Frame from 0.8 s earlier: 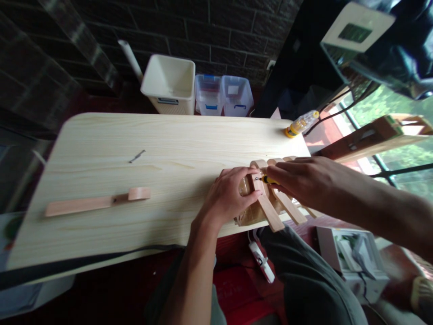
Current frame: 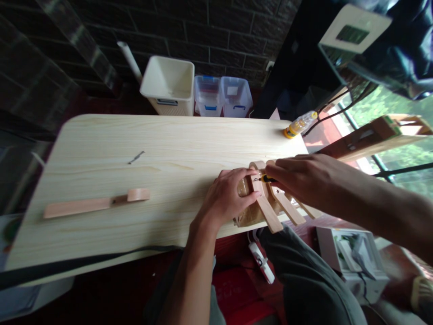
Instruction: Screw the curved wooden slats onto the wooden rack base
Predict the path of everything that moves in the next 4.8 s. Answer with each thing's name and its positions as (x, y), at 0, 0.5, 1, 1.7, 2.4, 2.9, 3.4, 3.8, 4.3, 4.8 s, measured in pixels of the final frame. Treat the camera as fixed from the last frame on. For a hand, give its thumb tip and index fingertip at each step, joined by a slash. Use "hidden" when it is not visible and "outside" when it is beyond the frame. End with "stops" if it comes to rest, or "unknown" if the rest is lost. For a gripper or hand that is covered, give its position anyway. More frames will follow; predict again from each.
left hand: (255, 193)/(256, 174) (255, 193)/(257, 174) (255, 193)/(256, 173) (255, 193)/(256, 173) (255, 193)/(257, 174) (256, 193)/(257, 175) (255, 193)/(257, 174) (255, 193)/(257, 173) (255, 193)/(257, 174) (253, 181)/(260, 179)

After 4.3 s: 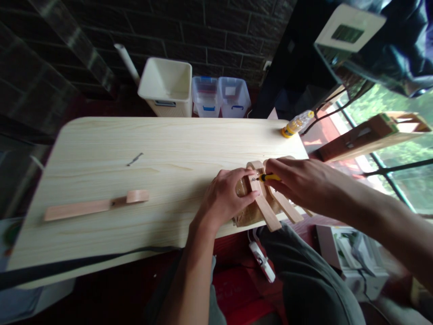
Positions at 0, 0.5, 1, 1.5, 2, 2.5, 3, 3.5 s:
left hand: (253, 192)/(255, 174) (251, 180)/(258, 178) (259, 189)/(259, 174) stops
right hand: (270, 179)/(269, 179) (268, 188)/(261, 179) (280, 191)/(270, 181) (279, 191)/(278, 175) (283, 193)/(282, 178) (286, 190)/(285, 175) (287, 190)/(289, 182) (282, 196)/(288, 186)

